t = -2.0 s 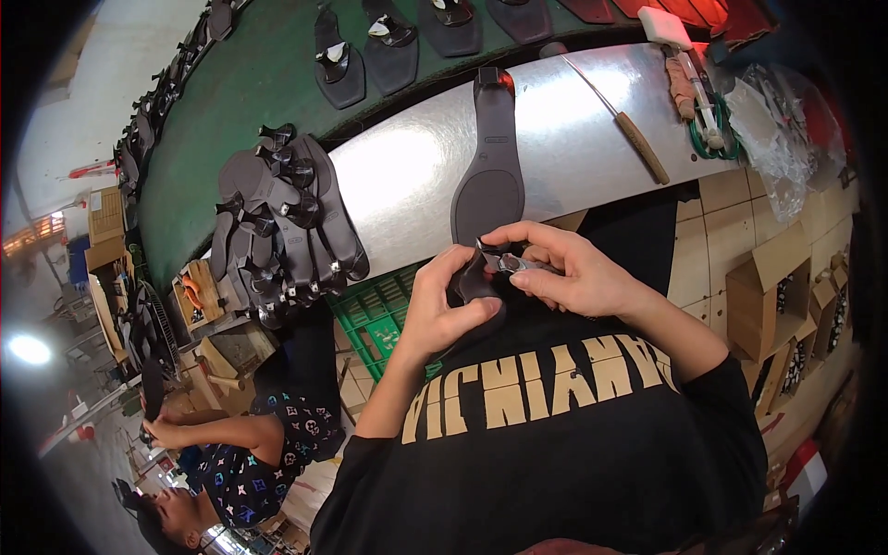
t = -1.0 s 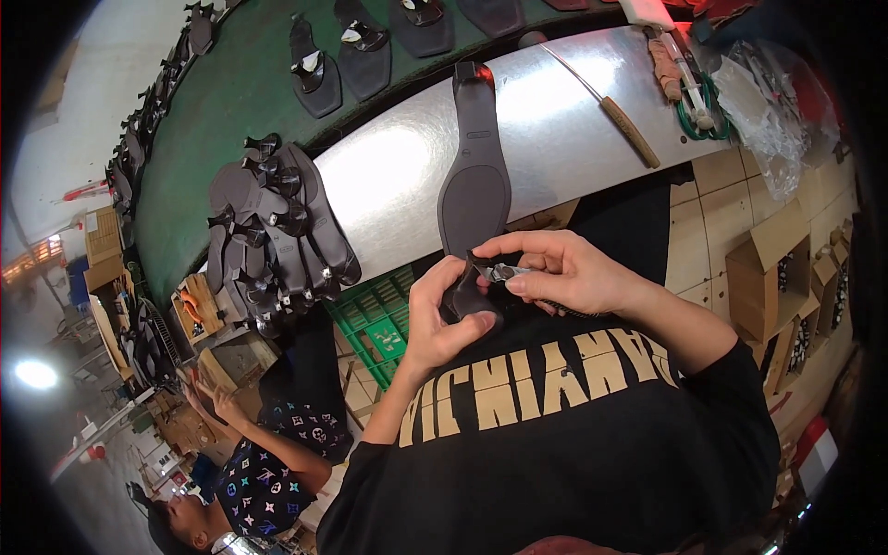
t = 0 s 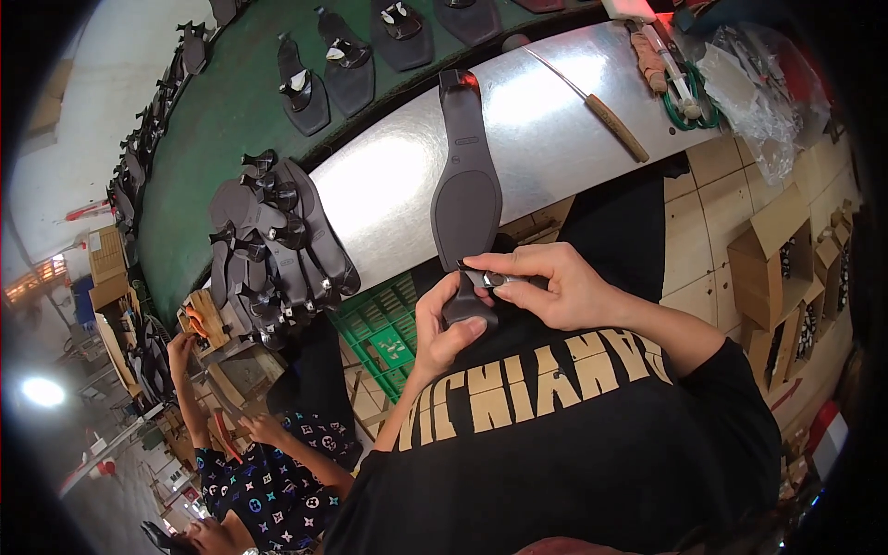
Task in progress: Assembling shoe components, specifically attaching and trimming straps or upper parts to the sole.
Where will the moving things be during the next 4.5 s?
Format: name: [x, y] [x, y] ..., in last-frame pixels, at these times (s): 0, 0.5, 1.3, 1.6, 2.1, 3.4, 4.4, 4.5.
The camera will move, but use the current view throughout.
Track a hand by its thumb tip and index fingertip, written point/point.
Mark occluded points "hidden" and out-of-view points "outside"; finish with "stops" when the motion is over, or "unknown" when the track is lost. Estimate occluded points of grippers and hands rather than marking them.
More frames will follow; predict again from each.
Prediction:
utility knife: [508, 282] [539, 264] [516, 279] [519, 273] [520, 274] [602, 92] [630, 82] [630, 82]
black heeled shoe sole: [466, 305] [467, 306] [473, 301] [473, 301] [475, 301] [468, 305] [466, 280] [453, 289]
left hand: [478, 327]/[484, 295] [472, 315]/[482, 291] [489, 315]/[488, 285] [494, 319]/[490, 287] [496, 321]/[489, 291] [474, 301]/[481, 283] [471, 276]/[475, 254] [430, 258]/[457, 247]
right hand: [508, 291]/[472, 261] [501, 288]/[466, 264] [504, 291]/[474, 257] [510, 293]/[478, 263] [512, 292]/[479, 261] [569, 92]/[553, 57] [459, 241]/[436, 231] [469, 197]/[436, 199]

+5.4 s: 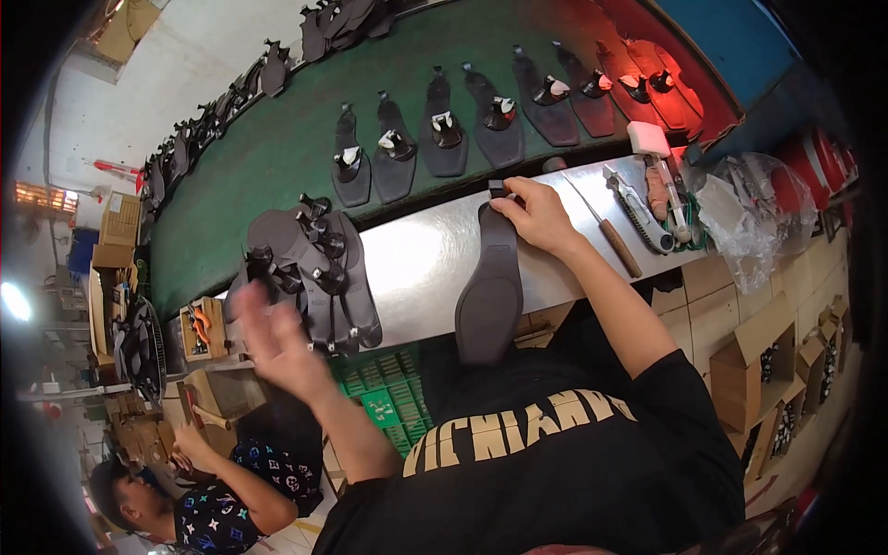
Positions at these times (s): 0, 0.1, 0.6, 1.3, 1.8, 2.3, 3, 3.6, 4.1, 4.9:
black heeled shoe sole: [493, 277] [489, 310] [479, 321] [500, 316] [502, 318] [505, 321] [245, 271] [251, 278] stops
black heeled shoe sole: [350, 162] [350, 162] [350, 162] [350, 162] [350, 162] [350, 162] [350, 162] [350, 162] [339, 159] [501, 278]
left hand: [289, 307]/[246, 291] [410, 287]/[370, 242] [474, 285]/[474, 239] [510, 251]/[492, 216] [512, 257]/[502, 225] [511, 258]/[507, 229] [227, 289]/[199, 299] [229, 354]/[181, 361] [338, 155]/[321, 149] [468, 289]/[462, 260]
right hand: [497, 204]/[505, 197] [494, 223]/[503, 223] [502, 243]/[511, 251] [497, 221]/[485, 197] [502, 226]/[487, 206] [507, 228]/[492, 211] [531, 216]/[515, 204] [522, 232]/[508, 225] [523, 236]/[510, 227] [521, 307]/[531, 276]

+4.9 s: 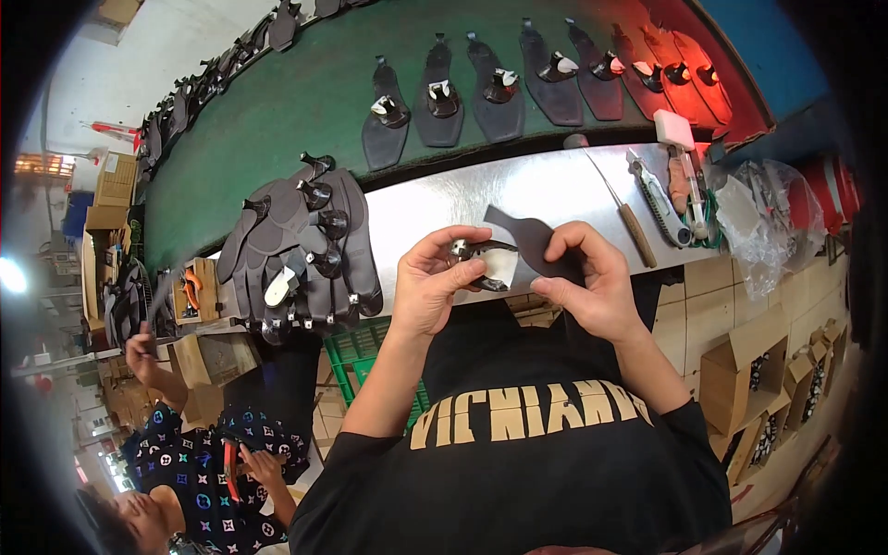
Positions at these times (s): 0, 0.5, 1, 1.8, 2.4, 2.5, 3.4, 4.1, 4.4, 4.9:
black heeled shoe sole: [516, 254] [515, 280] [516, 282] [534, 297] [536, 295] [537, 294] [538, 297] [542, 305] [542, 304] [509, 224]
left hand: [480, 263]/[476, 231] [472, 277]/[471, 244] [474, 280]/[473, 245] [477, 299]/[485, 265] [476, 297]/[493, 265] [476, 296]/[493, 261] [481, 288]/[492, 256] [496, 289]/[509, 286] [505, 300]/[505, 292] [425, 271]/[434, 248]
right hand: [538, 286]/[551, 255] [537, 306]/[531, 264] [534, 307]/[529, 266] [537, 313]/[525, 274] [530, 311]/[522, 273] [529, 309]/[522, 277] [520, 321]/[522, 301] [527, 306]/[543, 300] [527, 305]/[533, 297] [621, 210]/[627, 183]

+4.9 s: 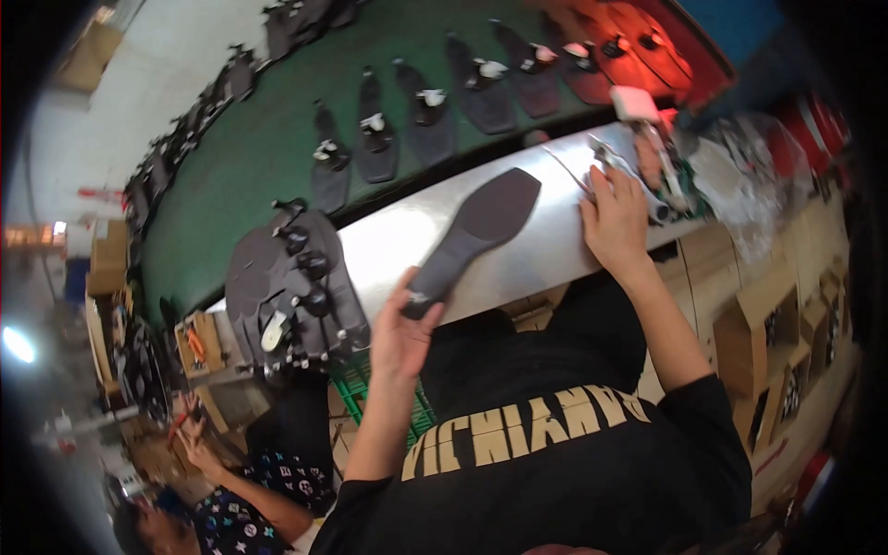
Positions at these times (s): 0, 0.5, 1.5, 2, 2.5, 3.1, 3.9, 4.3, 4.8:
wooden-handled metal file: [588, 193] [492, 296] [476, 327] [444, 352] [588, 187] [581, 194] stops
black heeled shoe sole: [472, 236] [492, 222] [475, 214] [311, 202] [202, 313] [202, 313] hidden hidden hidden
black heeled shoe sole: [329, 160] [329, 160] [329, 160] [329, 160] [329, 160] [275, 114] [491, 282] [493, 295] [503, 300]
left hand: [403, 293]/[411, 269] [448, 259]/[460, 262] [386, 253]/[430, 270] [309, 263]/[337, 252] [206, 292]/[190, 292] [279, 117]/[261, 119] [437, 289]/[434, 253] [442, 302]/[439, 269] [448, 313]/[441, 276]
right hand: [592, 197]/[592, 169] [502, 299]/[490, 260] [491, 325]/[488, 320] [455, 355]/[457, 350] [600, 200]/[589, 171] [574, 234]/[563, 204] [507, 315]/[508, 253] [503, 324]/[492, 275] [506, 326]/[493, 283]

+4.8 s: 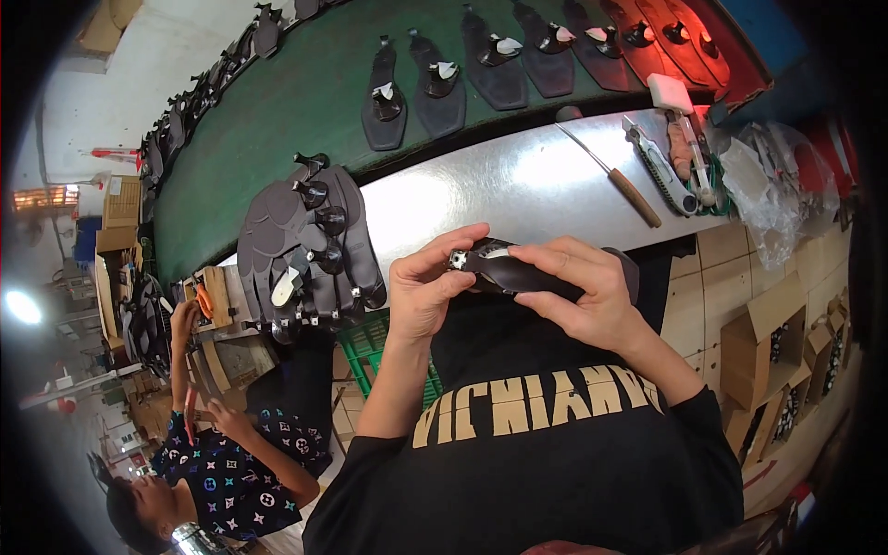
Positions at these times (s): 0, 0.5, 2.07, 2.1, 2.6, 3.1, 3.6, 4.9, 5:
wooden-handled metal file: [615, 175] [615, 175] [615, 175] [615, 175] [615, 175] [615, 175] [615, 175] [516, 251] [521, 257]
black heeled shoe sole: [530, 272] [543, 278] [548, 273] [548, 273] [539, 271] [549, 273] [543, 279] [507, 198] [501, 202]
left hand: [470, 280]/[466, 241] [466, 288]/[469, 253] [477, 278]/[485, 236] [477, 279]/[485, 237] [478, 274]/[484, 234] [485, 278]/[502, 263] [496, 270]/[499, 268] [458, 234]/[486, 240] [448, 227]/[476, 237]
right hand: [529, 299]/[521, 253] [533, 302]/[517, 251] [524, 292]/[519, 280] [524, 294]/[518, 281] [518, 299]/[518, 285] [528, 288]/[530, 262] [526, 284]/[529, 270] [527, 263]/[510, 241] [524, 267]/[506, 244]

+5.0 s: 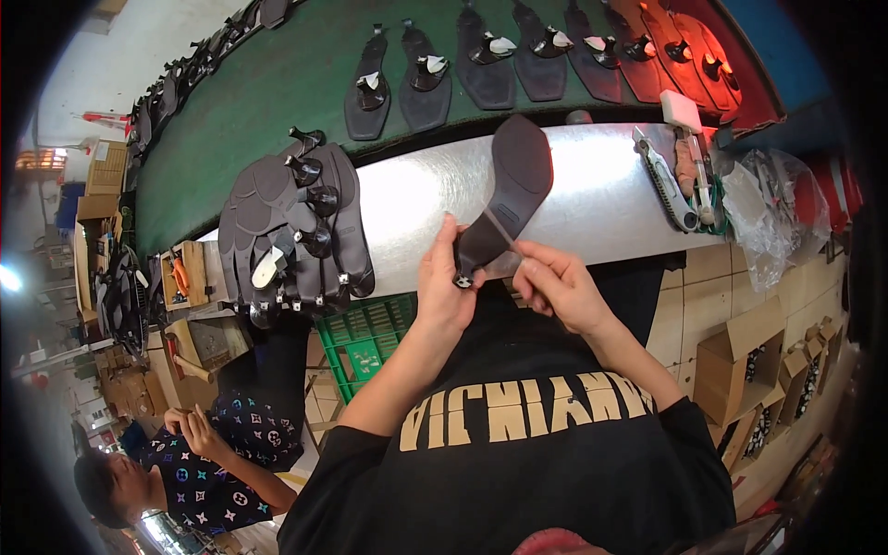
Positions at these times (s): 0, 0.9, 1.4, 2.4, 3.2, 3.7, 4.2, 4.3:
wooden-handled metal file: [522, 255] [488, 285] [501, 257] [637, 179] stops
black heeled shoe sole: [508, 197] [484, 144] [223, 168] [233, 219] hidden hidden hidden hidden
black heeled shoe sole: [368, 90] [368, 90] [368, 90] [446, 94] [528, 259] [529, 266] [536, 281] [535, 284]
left hand: [448, 217]/[476, 231] [396, 200]/[444, 224] [189, 262]/[218, 229] [416, 79]/[406, 64] [477, 256]/[477, 214] [481, 265]/[485, 226] [485, 279]/[492, 245] [482, 282]/[488, 247]
right hand: [524, 265]/[506, 241] [504, 295]/[501, 289] [512, 257]/[506, 255] [597, 194]/[598, 149] [540, 295]/[544, 238] [537, 297]/[538, 247] [535, 299]/[529, 248] [537, 299]/[529, 248]

